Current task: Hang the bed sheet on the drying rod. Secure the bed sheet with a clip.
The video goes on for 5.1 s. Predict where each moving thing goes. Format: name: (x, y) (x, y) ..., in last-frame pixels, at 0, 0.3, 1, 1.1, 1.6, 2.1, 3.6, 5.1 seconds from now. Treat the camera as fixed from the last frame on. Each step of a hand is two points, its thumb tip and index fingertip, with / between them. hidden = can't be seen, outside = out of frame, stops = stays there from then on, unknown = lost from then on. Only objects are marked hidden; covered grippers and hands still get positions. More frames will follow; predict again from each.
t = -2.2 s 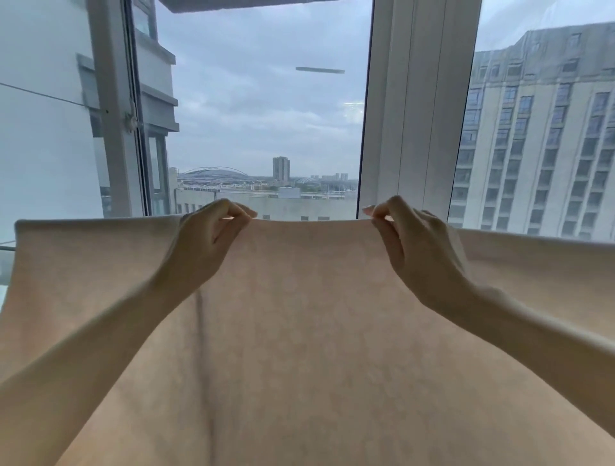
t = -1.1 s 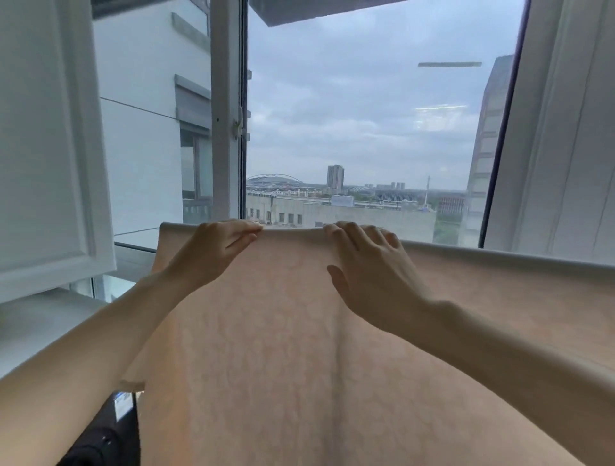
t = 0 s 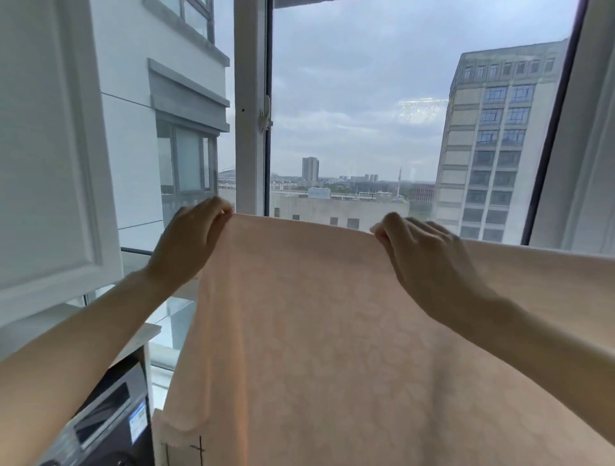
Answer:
peach bed sheet: (375, 351) (376, 350) (369, 351) (365, 350) (434, 402) stops
left hand: (229, 212)/(229, 216) (218, 236)/(224, 226) (202, 240)/(203, 253) (205, 248)/(202, 267) (140, 375)/(142, 368) outside unknown
right hand: (385, 238)/(388, 240) (384, 253)/(385, 251) (377, 246)/(370, 242) (364, 255)/(352, 244) (255, 338)/(246, 313) outside outside outside

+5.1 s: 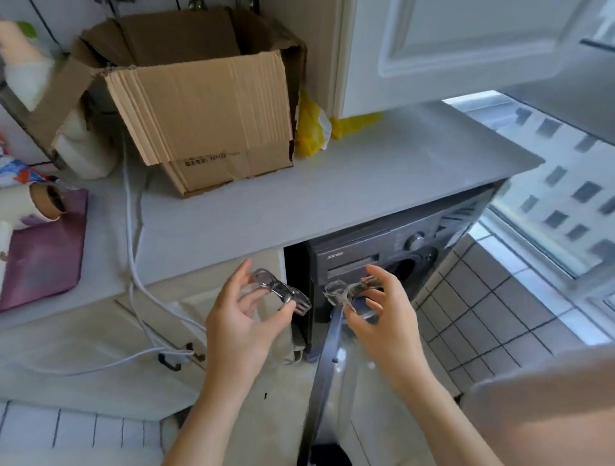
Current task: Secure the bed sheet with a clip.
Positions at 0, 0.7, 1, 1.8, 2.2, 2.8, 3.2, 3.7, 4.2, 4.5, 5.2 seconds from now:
metal clip: (282, 291) (521, 421) outside hidden hidden hidden hidden hidden hidden hidden hidden
metal clip: (348, 291) outside outside hidden hidden hidden hidden hidden hidden hidden hidden
left hand: (295, 305)/(254, 257) outside/(558, 411) outside unknown
right hand: (344, 309)/(364, 265) outside outside unknown

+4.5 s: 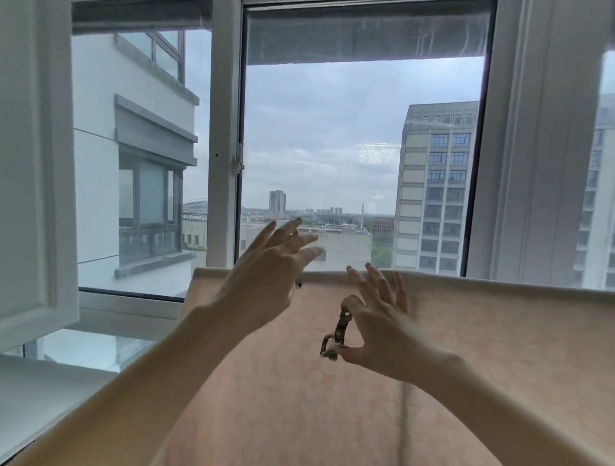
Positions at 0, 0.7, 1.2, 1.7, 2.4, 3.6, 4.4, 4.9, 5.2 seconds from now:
metal clip: (336, 336) (416, 358) (550, 396) outside outside outside hidden outside outside
left hand: (287, 270)/(321, 240) (372, 299)/(381, 265) (454, 307)/(460, 272) (557, 322)/(567, 282) outside outside outside outside outside
right hand: (328, 348)/(347, 313) (413, 369)/(430, 334) (536, 408)/(543, 351) outside outside outside unknown

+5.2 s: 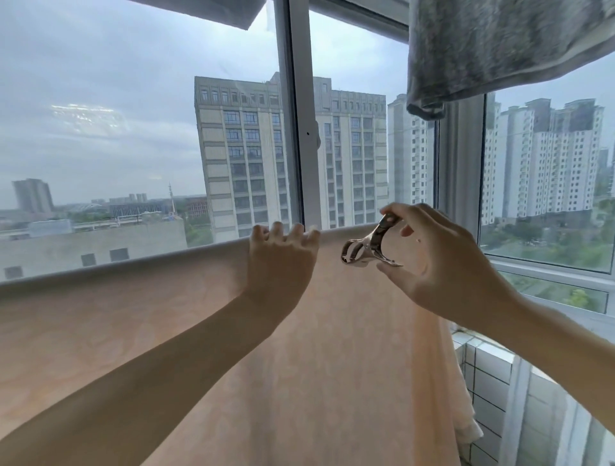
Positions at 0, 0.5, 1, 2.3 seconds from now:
metal clip: (370, 245) (372, 213) (355, 224) (327, 220)
left hand: (304, 244)/(303, 232) (313, 235)/(307, 231) (316, 239)/(308, 228) (154, 273)/(153, 260)
right hand: (375, 266)/(379, 212) (377, 223)/(374, 173) (358, 218)/(349, 188) (229, 289)/(221, 251)

